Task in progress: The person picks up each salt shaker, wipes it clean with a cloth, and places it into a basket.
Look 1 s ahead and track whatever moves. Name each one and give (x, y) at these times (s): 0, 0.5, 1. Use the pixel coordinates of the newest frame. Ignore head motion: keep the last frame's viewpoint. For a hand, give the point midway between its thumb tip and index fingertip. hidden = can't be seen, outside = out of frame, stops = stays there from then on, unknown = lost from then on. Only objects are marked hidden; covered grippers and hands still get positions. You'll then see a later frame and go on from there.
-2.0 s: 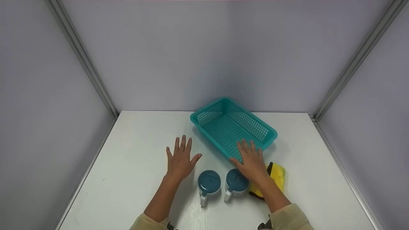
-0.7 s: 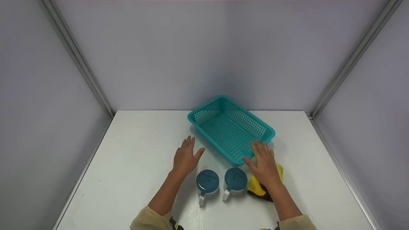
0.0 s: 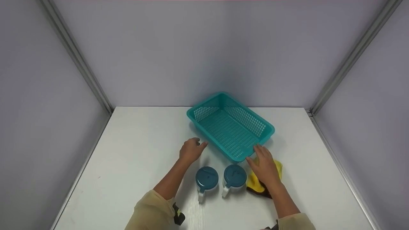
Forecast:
left hand: (202, 141) (213, 144) (219, 146)

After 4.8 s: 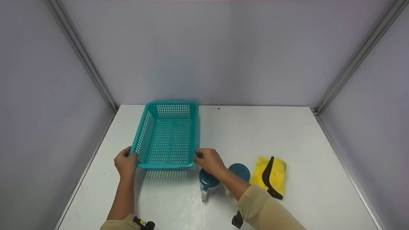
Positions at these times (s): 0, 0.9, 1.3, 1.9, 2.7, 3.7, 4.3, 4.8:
left hand: (130, 150) (130, 150) (130, 150) (130, 150) (132, 143) (170, 142) (188, 148) (199, 158)
right hand: (193, 156) (193, 157) (193, 157) (193, 156) (205, 147) (259, 141) (264, 152) (260, 157)

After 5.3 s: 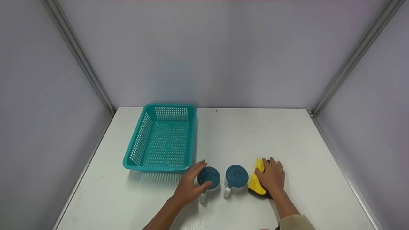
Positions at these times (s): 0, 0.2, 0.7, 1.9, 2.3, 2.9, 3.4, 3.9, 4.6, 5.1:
clear salt shaker with blue lid: (236, 179) (236, 179) (236, 179) (239, 178) (239, 177) (237, 170) (235, 162) (236, 159) (235, 156) (235, 155)
yellow cloth with black trim: (263, 180) (263, 180) (263, 180) (263, 180) (263, 180) (263, 180) (263, 179) (265, 180) (272, 180) (275, 181)
left hand: (209, 173) (212, 176) (226, 177) (238, 179) (237, 177) (233, 169) (227, 166) (225, 164) (223, 158) (223, 156)

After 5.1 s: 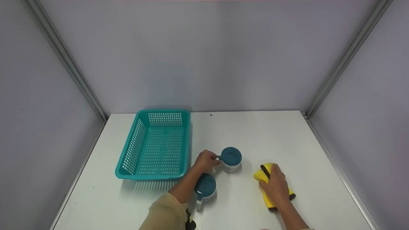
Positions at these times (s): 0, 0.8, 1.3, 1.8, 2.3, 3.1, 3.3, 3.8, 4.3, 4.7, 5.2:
clear salt shaker with blue lid: (231, 160) (229, 158) (230, 158) (229, 158) (228, 157) (225, 151) (224, 150) (222, 149) (218, 146) stops
yellow cloth with black trim: (273, 186) (272, 187) (272, 187) (272, 187) (272, 186) (260, 180) (256, 177) (251, 171) (243, 168) (241, 165) (241, 163)
left hand: (219, 161) (218, 158) (218, 158) (219, 159) (218, 156) (215, 149) (213, 149) (211, 147) (207, 145) stops
right hand: (267, 172) (261, 171) (261, 171) (260, 172) (260, 172) (255, 164) (252, 161) (248, 155) (239, 153) (232, 156) (229, 158)

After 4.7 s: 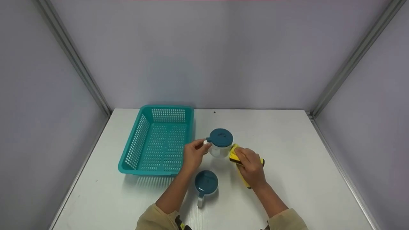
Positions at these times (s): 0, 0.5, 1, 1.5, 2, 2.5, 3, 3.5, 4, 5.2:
clear salt shaker with blue lid: (220, 143) (220, 143) (221, 144) (223, 143) (225, 144) (225, 142) (226, 144) stops
yellow cloth with black trim: (244, 164) (244, 161) (242, 159) (238, 161) (233, 164) stops
left hand: (208, 142) (208, 141) (210, 143) (212, 144) (215, 145) stops
right hand: (235, 154) (232, 156) (230, 157) (224, 160) (217, 166) (220, 166) (223, 165) (219, 163) stops

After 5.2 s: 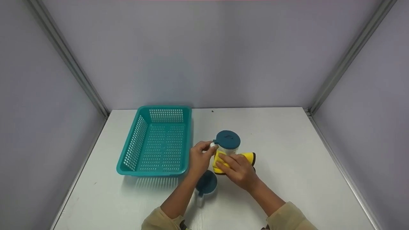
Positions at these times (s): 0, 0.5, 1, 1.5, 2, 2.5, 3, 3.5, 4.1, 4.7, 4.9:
yellow cloth with black trim: (234, 163) (235, 164) (237, 163) (239, 161) (238, 164) (239, 166) (243, 165) (245, 161) (243, 161) (244, 169) (244, 168)
right hand: (217, 163) (220, 166) (221, 166) (223, 164) (223, 167) (224, 168) (230, 165) (235, 159) (233, 159) (239, 157) (241, 156)

